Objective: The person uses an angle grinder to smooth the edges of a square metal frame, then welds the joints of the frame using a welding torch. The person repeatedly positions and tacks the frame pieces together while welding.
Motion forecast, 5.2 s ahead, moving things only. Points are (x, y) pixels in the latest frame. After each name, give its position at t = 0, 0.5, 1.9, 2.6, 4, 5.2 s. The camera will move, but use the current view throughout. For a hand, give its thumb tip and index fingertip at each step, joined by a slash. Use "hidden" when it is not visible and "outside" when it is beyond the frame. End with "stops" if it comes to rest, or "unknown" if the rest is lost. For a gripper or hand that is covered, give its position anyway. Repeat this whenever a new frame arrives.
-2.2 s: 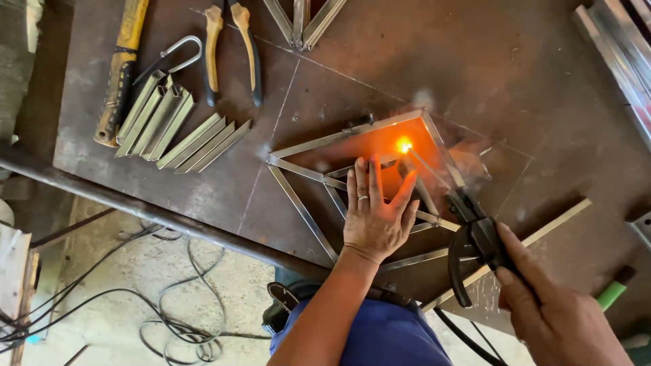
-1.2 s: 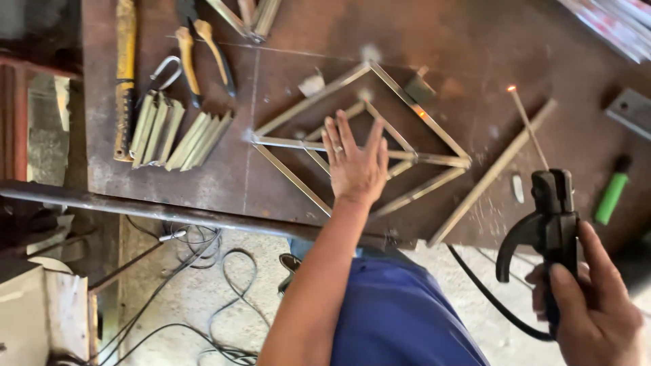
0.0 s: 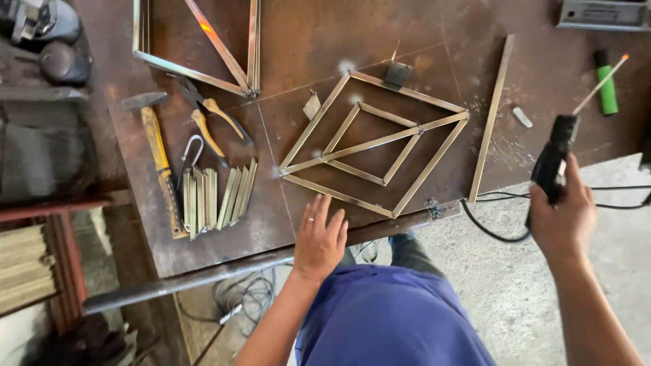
black welding electrode holder with rod: (551, 166) (539, 116) (523, 127) (408, 275) (403, 260) (434, 276)
left hand: (345, 224)/(341, 210) (342, 232)/(336, 221) (343, 209)/(340, 200) (368, 258)/(359, 278) (385, 223)/(381, 235) (355, 218)/(351, 221)
right hand: (540, 193)/(569, 149) (522, 150)/(532, 118) (515, 163)/(525, 151) (412, 332)/(431, 303) (398, 288)/(386, 265) (420, 298)/(440, 277)

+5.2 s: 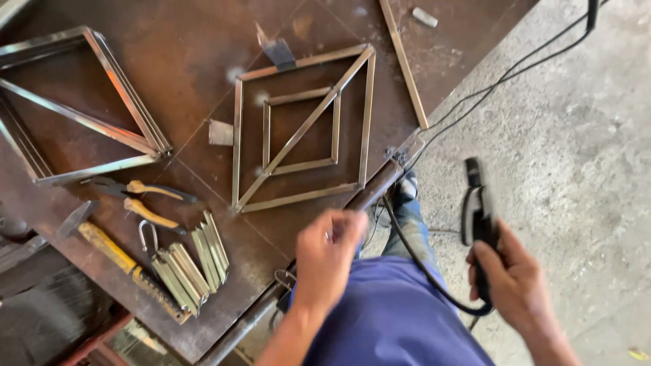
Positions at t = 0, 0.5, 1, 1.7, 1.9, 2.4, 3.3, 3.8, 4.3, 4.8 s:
black welding electrode holder with rod: (481, 219) (454, 200) (456, 206) (429, 235) (427, 232) (428, 231) (427, 228) (413, 211) (400, 206) (399, 205)
right hand: (481, 250)/(488, 215) (455, 232)/(470, 202) (458, 241)/(470, 213) (447, 274)/(450, 231) (445, 269)/(446, 227) (445, 268)/(447, 226) (448, 266)/(451, 225) (431, 239)/(432, 196) (420, 235)/(416, 193) (420, 234)/(415, 192)

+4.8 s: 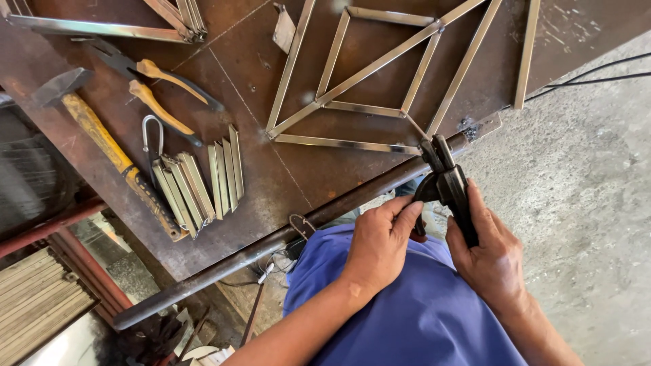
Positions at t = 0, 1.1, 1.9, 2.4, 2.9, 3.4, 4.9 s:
black welding electrode holder with rod: (454, 189) (416, 94) (413, 97) (410, 99) (407, 98) (420, 94) (410, 93)
left hand: (419, 208)/(424, 212) (371, 141)/(383, 138) (369, 138)/(385, 136) (370, 138)/(383, 135) (368, 134)/(384, 130) (373, 136)/(380, 131) (370, 135)/(378, 133)
right hand: (455, 223)/(473, 180) (416, 142)/(437, 88) (414, 145)/(433, 91) (413, 144)/(430, 89) (412, 150)/(428, 93) (414, 137)/(436, 85) (413, 138)/(430, 83)

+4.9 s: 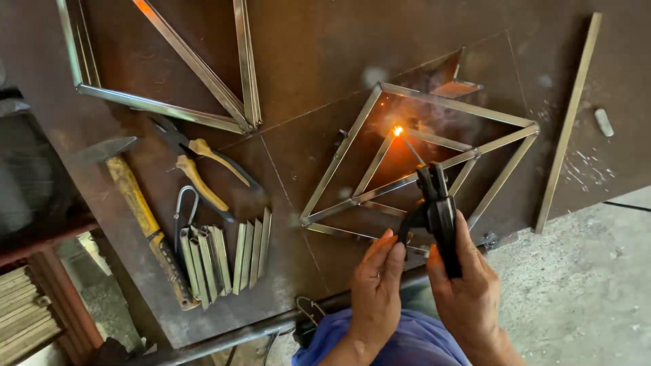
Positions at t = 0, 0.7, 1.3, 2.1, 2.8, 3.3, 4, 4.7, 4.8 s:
black welding electrode holder with rod: (440, 216) (438, 215) (436, 215) (439, 216) (437, 215) (440, 215) (440, 216) (441, 177) (433, 175)
left hand: (401, 253)/(404, 241) (400, 251)/(404, 242) (399, 251)/(404, 242) (401, 251)/(405, 242) (400, 249)/(408, 243) (401, 252)/(407, 243) (402, 251)/(407, 242) (413, 258)/(415, 228) (420, 262)/(417, 228)
right hand: (437, 254)/(461, 213) (435, 252)/(458, 212) (434, 252)/(457, 212) (435, 251)/(458, 212) (436, 258)/(456, 213) (436, 253)/(458, 214) (437, 262)/(460, 212) (433, 220)/(460, 178) (427, 219)/(454, 175)

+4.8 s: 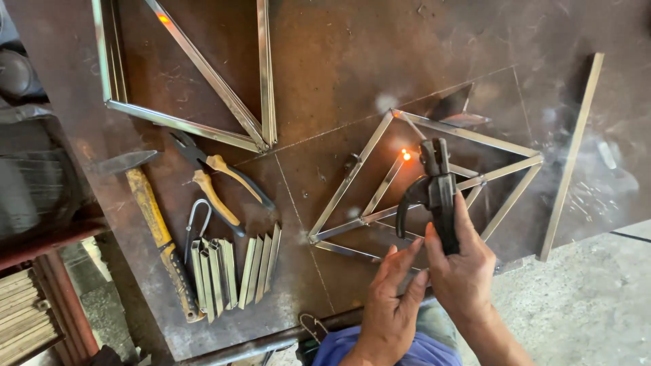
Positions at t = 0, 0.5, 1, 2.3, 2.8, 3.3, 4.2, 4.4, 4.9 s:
black welding electrode holder with rod: (440, 193) (436, 191) (435, 190) (428, 285) (427, 284) (430, 287) (431, 285) (454, 293) (504, 278)
left hand: (426, 277)/(424, 243) (425, 275)/(421, 242) (425, 272)/(426, 239) (394, 322)/(395, 311) (393, 321)/(395, 311) (396, 323)/(397, 311) (397, 324)/(397, 308) (417, 333)/(415, 319) (460, 304)/(457, 291)
right hand: (433, 235)/(461, 194) (431, 229)/(453, 189) (430, 242)/(450, 186) (433, 318)/(447, 279) (430, 315)/(443, 278) (431, 321)/(445, 281) (432, 318)/(440, 278) (449, 328)/(467, 295) (478, 304)/(492, 291)

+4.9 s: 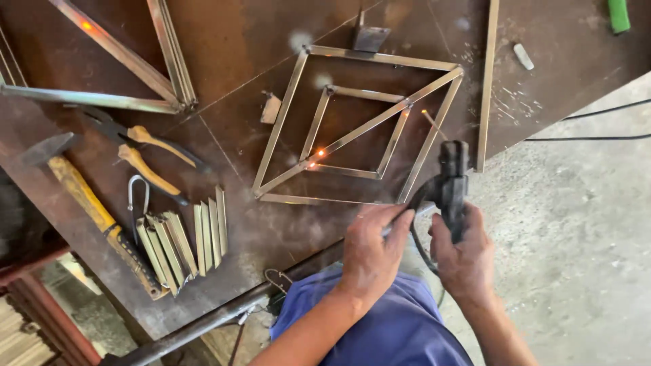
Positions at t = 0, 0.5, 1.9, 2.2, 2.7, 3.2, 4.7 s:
black welding electrode holder with rod: (453, 191) (438, 189) (434, 186) (431, 186) (436, 183) (434, 179) (379, 219)
left hand: (409, 220)/(407, 211) (402, 213)/(402, 204) (401, 210)/(403, 202) (399, 210)/(399, 201) (400, 211)/(400, 200) (398, 210)/(398, 196) (352, 270)/(351, 263)
right hand: (437, 224)/(450, 209) (422, 215)/(435, 208) (419, 212)/(430, 206) (422, 218)/(426, 211) (420, 210)/(431, 206) (421, 206)/(431, 204) (390, 245)/(403, 240)

